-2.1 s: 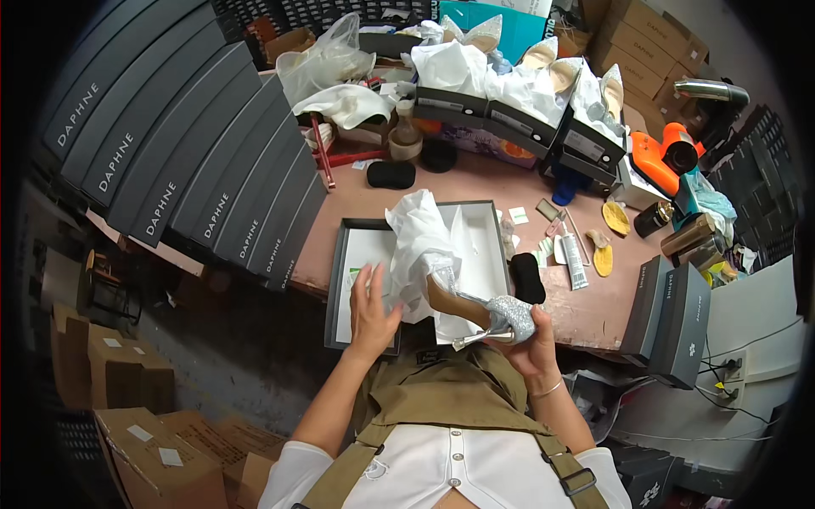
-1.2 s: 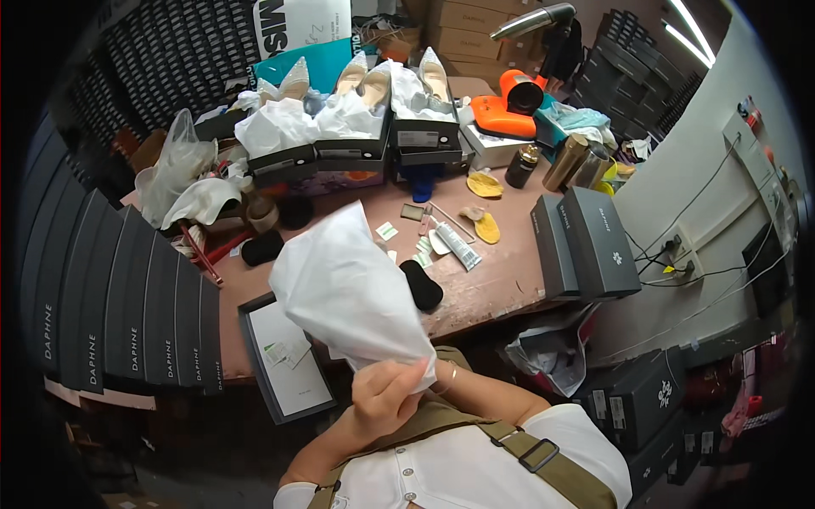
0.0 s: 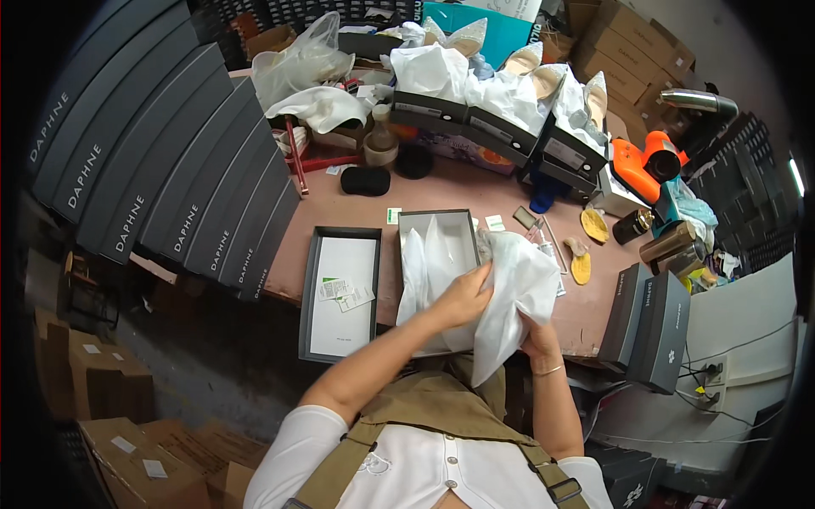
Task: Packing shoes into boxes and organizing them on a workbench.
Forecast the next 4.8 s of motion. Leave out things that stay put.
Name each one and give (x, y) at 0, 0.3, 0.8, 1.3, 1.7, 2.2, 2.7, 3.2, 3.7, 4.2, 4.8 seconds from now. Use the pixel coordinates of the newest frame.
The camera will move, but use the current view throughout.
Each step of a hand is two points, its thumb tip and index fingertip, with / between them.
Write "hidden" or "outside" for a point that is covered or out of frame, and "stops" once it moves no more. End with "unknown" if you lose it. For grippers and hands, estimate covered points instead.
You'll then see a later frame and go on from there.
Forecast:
white fabric shoe bag: (513, 293) (458, 267) (437, 277) (437, 286) (430, 282) (434, 267) (434, 267) (433, 274) hidden hidden hidden
gray shoebox base with white interior: (438, 271) (438, 271) (438, 271) (436, 282) (434, 278) (434, 278) (434, 278) (434, 278) (434, 278) (424, 303) (412, 295)
gray DAPHNE shoebox lid: (341, 294) (341, 294) (341, 294) (341, 294) (349, 287) (348, 286) (348, 286) (348, 286) (438, 243) (428, 287) (416, 280)
left hand: (489, 282)/(490, 265) (437, 275)/(440, 253) (412, 277)/(414, 260) (351, 308)/(346, 284) (348, 293)/(345, 267) (344, 315)/(343, 296) (340, 307)/(334, 281) (379, 320)/(365, 317) (384, 310)/(387, 290) (397, 337)/(385, 317) (380, 328)/(382, 310)
right hand: (515, 299)/(512, 281) (467, 257)/(466, 250) (432, 282)/(446, 233) (443, 261)/(431, 240) (439, 261)/(440, 242) (365, 299)/(346, 280) (366, 295)/(367, 289) (438, 284)/(432, 272) (480, 268)/(478, 261) (458, 303)/(466, 307) (642, 364)/(659, 364)

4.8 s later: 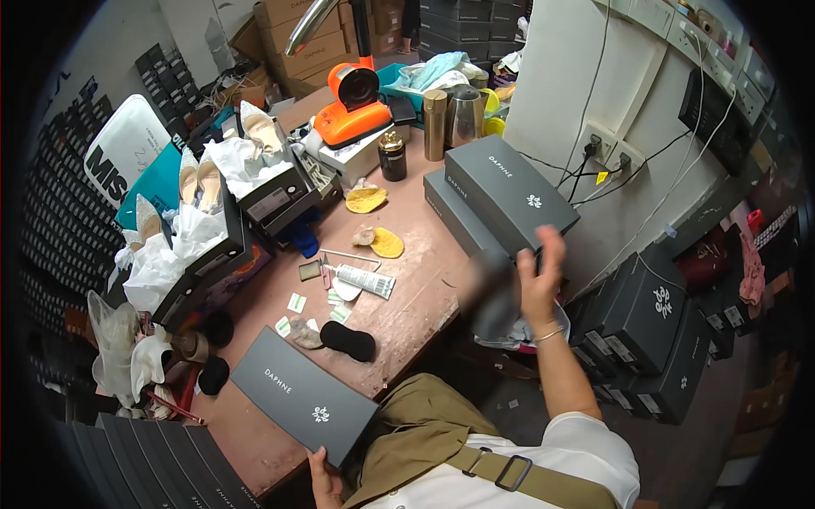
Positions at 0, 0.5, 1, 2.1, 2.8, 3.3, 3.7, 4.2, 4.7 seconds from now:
gray shoebox base with white interior: (311, 408) (373, 316) (454, 266) (440, 269) stops
gray DAPHNE shoebox lid: (303, 396) (370, 301) (463, 245) stops
gray shoebox base with white interior: hidden hidden hidden hidden hidden hidden (343, 450) (321, 393) (308, 394)
gray DAPHNE shoebox lid: hidden hidden hidden hidden hidden hidden (283, 430) (292, 391) (230, 462)
yellow oval pad: (386, 243) (386, 243) (386, 243) (319, 270) (328, 272) stops
left hand: (319, 450)/(314, 433) (372, 375)/(361, 354) (471, 309)/(452, 296) (370, 430)/(363, 417) (359, 439)/(346, 420) (292, 468)/(261, 450) (260, 434)/(268, 414) (292, 434)/(301, 419) (259, 459)/(230, 447)
right hand: (518, 254)/(534, 233) (535, 214)/(556, 201) (527, 202)/(533, 182) (315, 264)/(312, 244) unknown

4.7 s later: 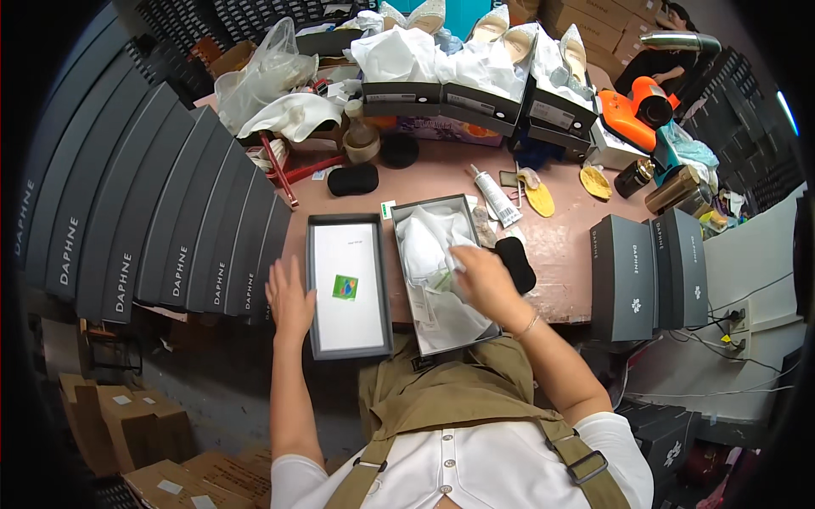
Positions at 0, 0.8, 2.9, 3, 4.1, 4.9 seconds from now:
silver rhinestone high-heel shoe: hidden hidden (470, 262) (489, 248) (412, 333) (509, 363)
white fabric shoe bag: (441, 276) (448, 273) (421, 324) (422, 313) (328, 243) (328, 243)
thin translucent shoe wrap: hidden hidden hidden hidden (419, 265) (549, 315)
left hand: (323, 289)/(305, 255) (443, 288)/(437, 266) (373, 320)/(375, 300) (366, 317)/(368, 299) (386, 297)/(409, 292) (522, 352)/(528, 367)
right hand: (454, 275)/(448, 252) (446, 245)/(452, 238) (475, 279)/(467, 249) (478, 270)/(472, 248) (451, 318)/(448, 318) (585, 343)/(584, 341)

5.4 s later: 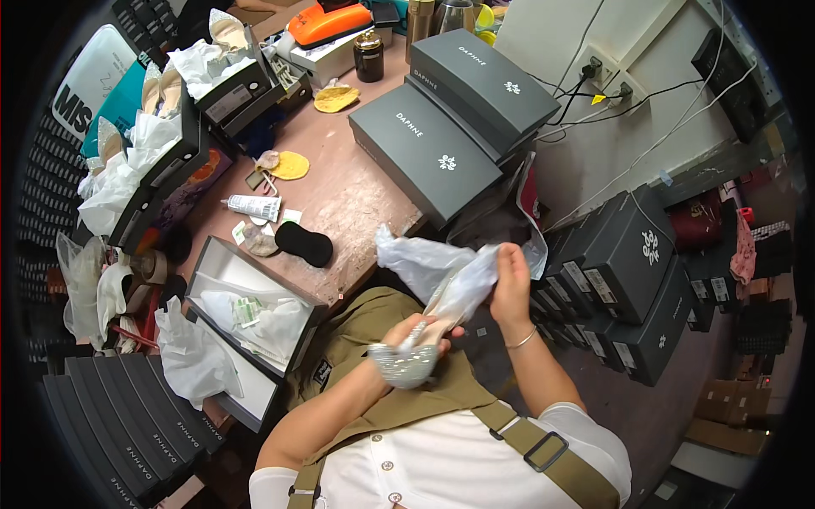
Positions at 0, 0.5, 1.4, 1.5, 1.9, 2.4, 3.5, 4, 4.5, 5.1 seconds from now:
silver rhinestone high-heel shoe: (433, 321) (419, 307) (321, 298) (308, 301) (267, 334) (257, 393) (259, 418) (263, 409) (261, 411) (248, 399)
thin translucent shoe wrap: (439, 271) (511, 231) (490, 243) (490, 243) (490, 243) (490, 243) (490, 243) (490, 243) (490, 243) hidden
left hand: (429, 315)/(452, 318) (413, 311)/(418, 287) (301, 304)/(320, 283) (292, 317)/(304, 294) (252, 340)/(251, 320) (248, 399)/(271, 383) (277, 419)/(291, 403) (274, 398)/(303, 398) (274, 399)/(301, 390) (257, 384)/(271, 364)
right hand: (497, 251)/(492, 250) (539, 210)/(539, 211) (348, 336)/(327, 298) (299, 317)/(294, 277) (241, 328)/(227, 315) (261, 345)/(249, 325) (267, 389)/(242, 372) (255, 374)/(238, 358) (253, 376)/(237, 361) (246, 362)/(237, 356)

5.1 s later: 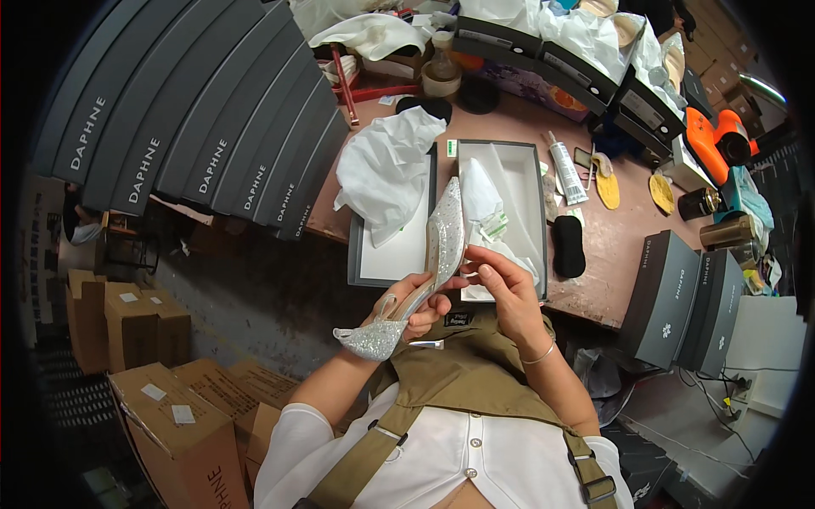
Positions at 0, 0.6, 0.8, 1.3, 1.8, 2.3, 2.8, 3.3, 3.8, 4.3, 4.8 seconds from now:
silver rhinestone high-heel shoe: (424, 282) (421, 281) (441, 258) (444, 257) (416, 192) (424, 178) stops
white fabric shoe bag: (492, 223) (492, 223) (492, 223) (492, 223) (485, 215) (507, 242) (512, 245) (451, 221) (432, 222) (454, 223) (478, 201)
black oval sponge: (568, 246) (568, 246) (568, 246) (568, 246) (568, 246) (568, 246) (568, 246) (568, 246) (558, 233) (610, 221) (610, 221)
bunch of small desiccant packets: (494, 224) (494, 224) (494, 224) (494, 224) (494, 224) (490, 216) (484, 233) (479, 249) (474, 264) stops
left hand: (426, 271)/(464, 281) (429, 269)/(472, 275) (435, 266)/(449, 238) (446, 272)/(432, 231) (423, 199)/(399, 160) (498, 286)/(481, 244) (471, 277)/(466, 254) (428, 246)/(427, 225) (378, 243)/(388, 229) (403, 243)/(423, 231) (451, 255)/(446, 229)
right hand: (480, 270)/(468, 250) (487, 285)/(478, 269) (490, 304)/(481, 272) (467, 318)/(461, 286) (481, 257)/(490, 247) (515, 227)/(503, 221) (530, 239)/(509, 222) (467, 238)/(460, 228) (547, 254)/(565, 217) (564, 224)/(570, 219) (475, 240)/(499, 179)

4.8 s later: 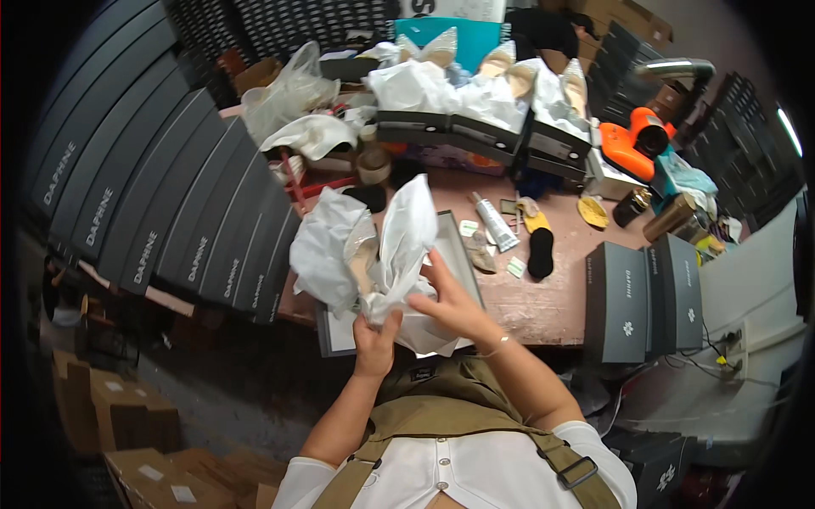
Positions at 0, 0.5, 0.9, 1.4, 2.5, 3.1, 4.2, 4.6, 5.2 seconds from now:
silver rhinestone high-heel shoe: hidden hidden hidden hidden (500, 284) (419, 334) (388, 331) (405, 318) (403, 359)
white fabric shoe bag: (405, 265) (412, 280) (382, 282) (400, 317) (427, 254) stops
thin translucent shoe wrap: hidden hidden hidden hidden (477, 233) (410, 288) (421, 296) (432, 291) (432, 291)
left hand: (394, 313)/(389, 294) (377, 285)/(377, 271) (330, 278)/(338, 260) (356, 324)/(353, 302) (435, 291)/(449, 277) (387, 307)/(423, 307) (352, 309)/(402, 307) (371, 312)/(407, 293) (341, 302)/(375, 293)
right hand: (409, 296)/(421, 244) (397, 319)/(390, 303) (462, 278)/(471, 279) (447, 329)/(437, 307) (517, 341)/(533, 321) (441, 330)/(431, 321) (434, 288)/(425, 270) (372, 314)/(384, 298) (374, 366)/(373, 339)

